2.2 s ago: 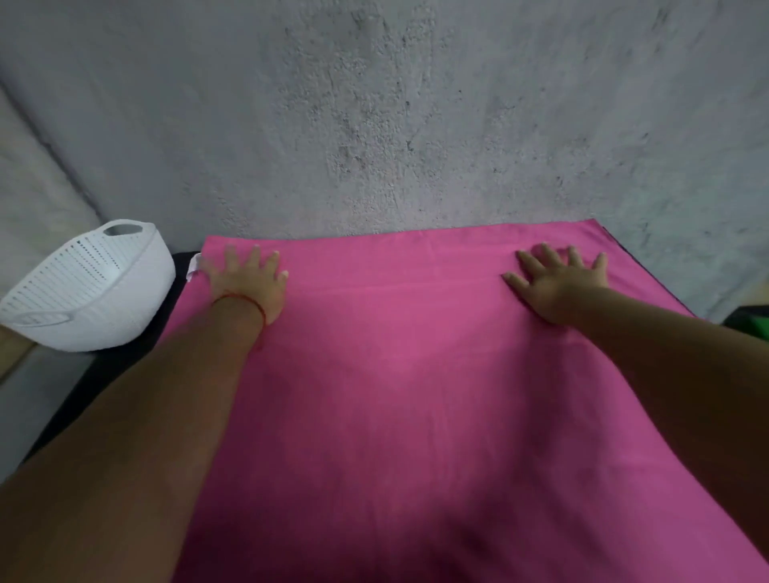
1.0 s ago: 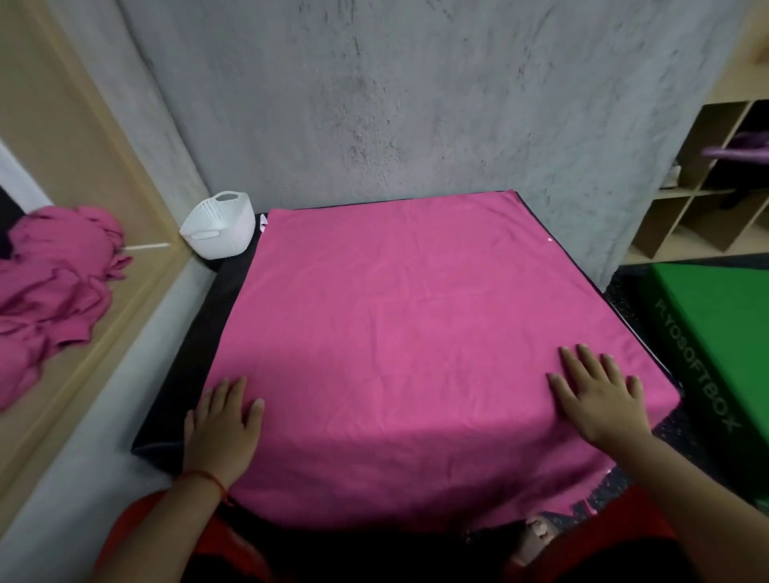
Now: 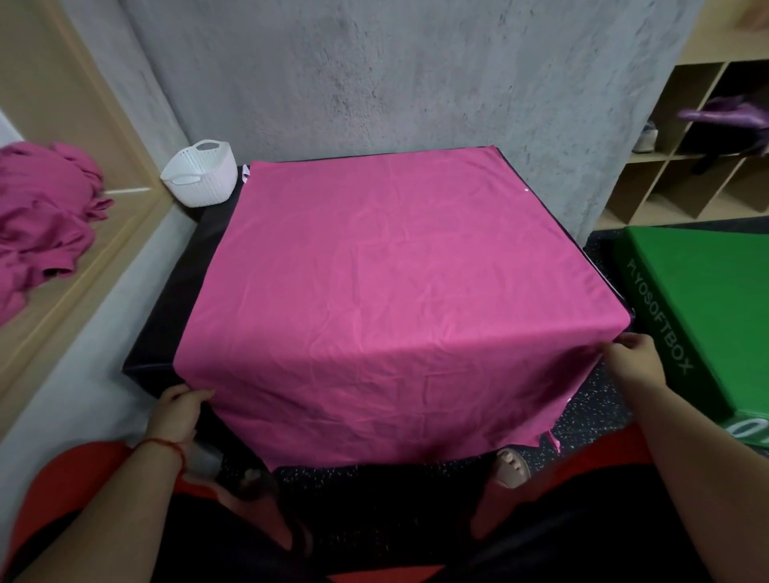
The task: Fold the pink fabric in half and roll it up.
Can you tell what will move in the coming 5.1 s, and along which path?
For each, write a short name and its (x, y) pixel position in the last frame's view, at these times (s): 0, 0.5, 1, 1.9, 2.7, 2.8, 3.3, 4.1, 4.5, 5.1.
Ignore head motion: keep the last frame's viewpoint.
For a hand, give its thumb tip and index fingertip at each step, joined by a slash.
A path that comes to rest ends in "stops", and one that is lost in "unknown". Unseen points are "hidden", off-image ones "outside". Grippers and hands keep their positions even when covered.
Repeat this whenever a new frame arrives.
pink fabric sheet: (396, 301) (394, 300) (398, 303) (399, 310) (400, 320) (403, 322) (389, 295) (387, 268) (389, 270) (378, 273)
left hand: (214, 389)/(208, 389) (224, 417)/(222, 413) (215, 415)/(213, 423) (205, 422)/(209, 430) (153, 388)/(168, 384) (146, 371)/(158, 368) (119, 252)/(115, 248) (224, 291)/(206, 286) (215, 300)/(206, 315) (172, 334)/(155, 355)
right hand: (595, 346)/(608, 347) (583, 364)/(594, 354) (580, 385)/(582, 369) (572, 382)/(575, 376) (655, 309)/(637, 312) (666, 294)/(655, 292) (647, 179)/(634, 193) (526, 251)/(542, 245) (555, 266)/(568, 278) (560, 293)/(567, 276)

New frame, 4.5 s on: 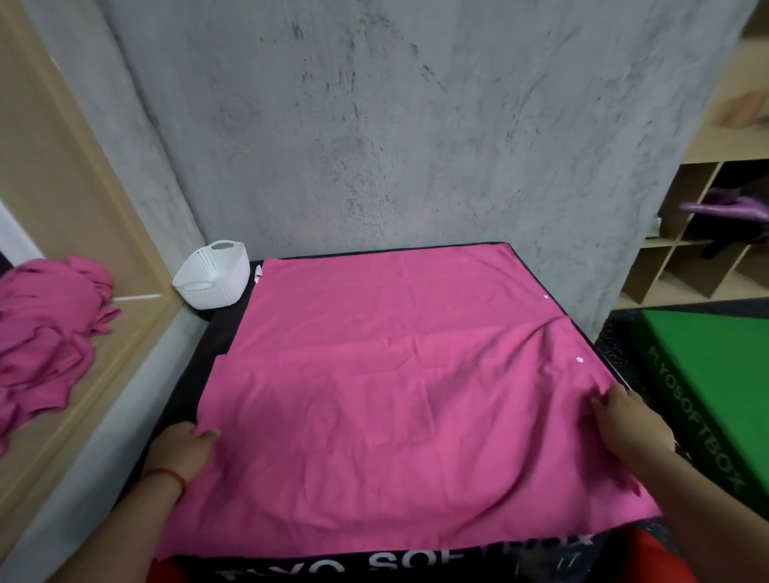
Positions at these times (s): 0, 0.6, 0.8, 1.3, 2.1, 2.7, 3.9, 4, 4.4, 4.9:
pink fabric sheet: (408, 399) (399, 411) (398, 415) (397, 425) (392, 412) (392, 422) (386, 375) stops
left hand: (216, 431)/(204, 452) (163, 483)/(140, 512) (162, 519)/(140, 529) (178, 463)/(183, 456) (141, 526)/(148, 517) (157, 539)/(177, 535) (138, 390)/(140, 413) (138, 393)/(140, 421) (129, 391)/(134, 407) (138, 359)/(142, 374)
right hand: (593, 397)/(609, 411) (607, 440)/(612, 418) (588, 449)/(595, 450) (629, 449)/(615, 422) (650, 484)/(627, 484) (674, 517)/(655, 533) (639, 371)/(620, 372) (634, 389)/(606, 386) (602, 398)/(602, 390) (632, 321)/(602, 312)

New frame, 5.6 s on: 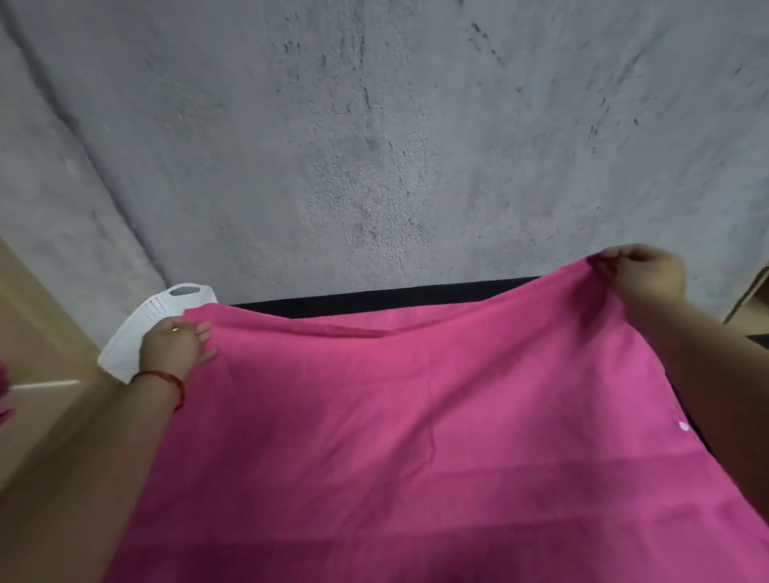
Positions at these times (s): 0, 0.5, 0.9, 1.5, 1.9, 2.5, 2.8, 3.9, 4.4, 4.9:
pink fabric sheet: (421, 451) (417, 441) (431, 466) (448, 514) (447, 504) (437, 487) (435, 483) (435, 469) (435, 466) (433, 462)
left hand: (202, 325)/(203, 324) (276, 366)/(264, 347) (282, 391)/(267, 366) (281, 431)/(266, 398) (282, 411)/(268, 382) (282, 410)/(267, 382) (280, 408)/(267, 380) (270, 348)/(263, 358) (265, 343)/(252, 349) (260, 341)/(245, 345)
right hand: (604, 274)/(598, 261) (532, 328)/(539, 318) (563, 358)/(562, 343) (580, 399)/(576, 372) (566, 368)/(562, 352) (572, 344)/(566, 340) (571, 336)/(569, 337) (569, 333)/(569, 338) (568, 334)/(569, 339) (562, 328)/(565, 335)

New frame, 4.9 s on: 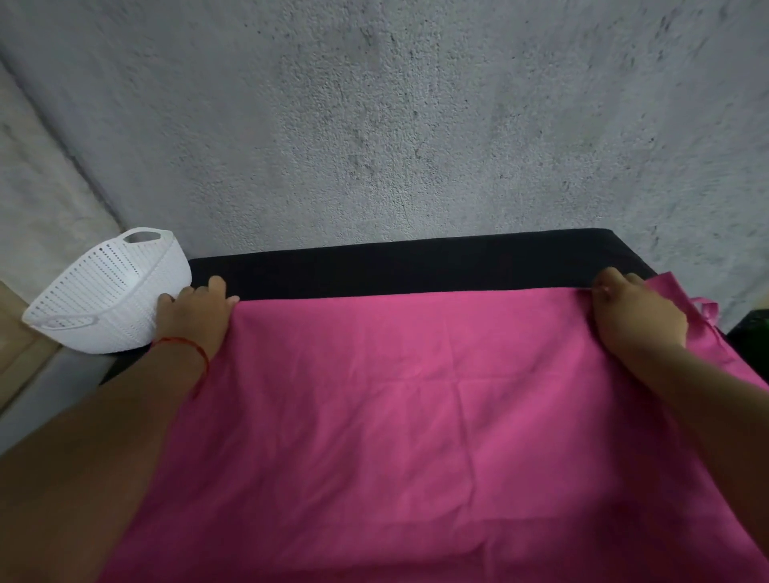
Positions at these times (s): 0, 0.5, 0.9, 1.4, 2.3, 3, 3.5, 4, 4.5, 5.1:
pink fabric sheet: (439, 445) (434, 442) (432, 464) (446, 467) (464, 471) (459, 468) (446, 468) (465, 497) outside outside
left hand: (231, 298)/(212, 302) (288, 285)/(287, 274) (495, 354)/(485, 315) (493, 351)/(485, 312) (492, 349)/(487, 311) (492, 349)/(486, 311) (495, 350)/(486, 311) (498, 350)/(486, 317) (742, 572)/(708, 504) outside
right hand: (606, 286)/(607, 295) (606, 289)/(610, 289) (602, 286)/(614, 298) (741, 318)/(735, 301) (699, 309)/(683, 315) (694, 306)/(713, 320) (695, 314)/(700, 325) outside outside outside

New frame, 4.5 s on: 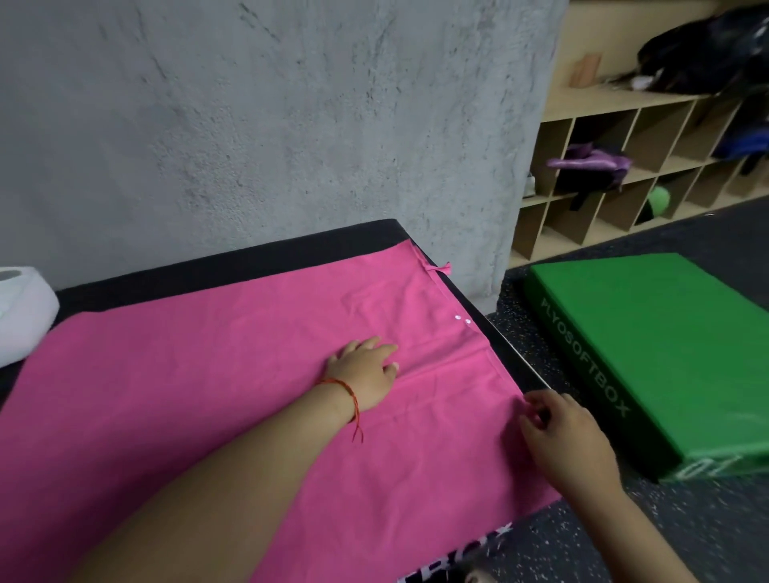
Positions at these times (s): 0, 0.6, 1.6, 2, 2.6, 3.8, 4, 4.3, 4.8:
pink fabric sheet: (282, 415) (317, 418) (344, 415) (349, 411) (350, 410) (357, 392) (358, 393) (361, 388) (369, 387)
left hand: (395, 362)/(395, 343) (452, 390)/(441, 353) (483, 380)/(520, 373) (464, 335)/(480, 337) (481, 334)/(489, 337) (469, 296)/(472, 299) (469, 299)/(469, 303) (464, 294)/(469, 301) (462, 294)/(463, 294)
right hand: (522, 421)/(523, 403) (534, 423)/(544, 430) (563, 416)/(555, 413) (578, 416)/(566, 417) (582, 425)/(571, 429) (552, 404)/(565, 417) (557, 401)/(567, 413) (570, 398)/(579, 412) (580, 390)/(589, 408)

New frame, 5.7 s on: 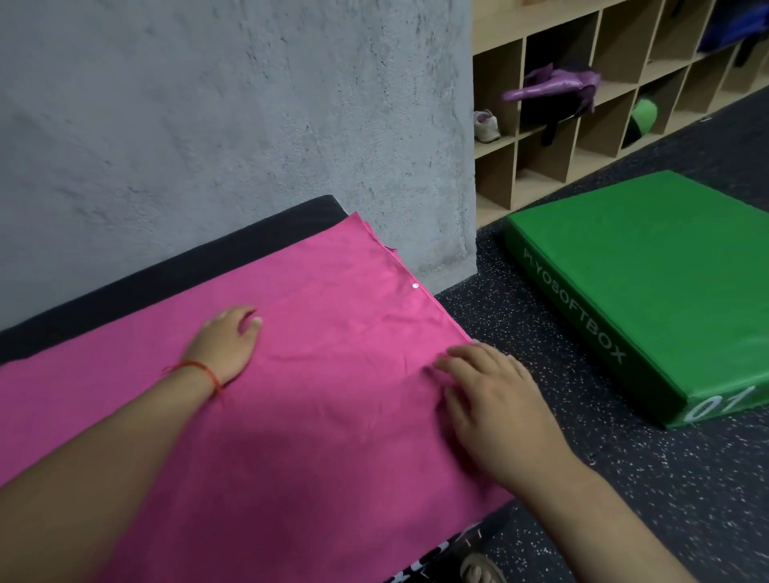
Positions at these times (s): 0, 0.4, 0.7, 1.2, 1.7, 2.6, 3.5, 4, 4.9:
pink fabric sheet: (246, 415) (232, 411) (223, 404) (226, 389) (207, 367) (165, 422) (116, 468) (102, 481) outside
left hand: (257, 320)/(254, 311) (164, 348)/(156, 332) (153, 333)/(151, 326) (184, 298)/(175, 302) (140, 281)/(142, 276) (23, 531)/(29, 496) outside outside outside
right hand: (449, 391)/(437, 373) (323, 394)/(347, 345) (305, 381)/(329, 335) (278, 349)/(306, 321) (264, 367)/(284, 337) (270, 408)/(298, 358) (395, 444)/(427, 398) (467, 431)/(488, 397) (458, 357)/(456, 374)

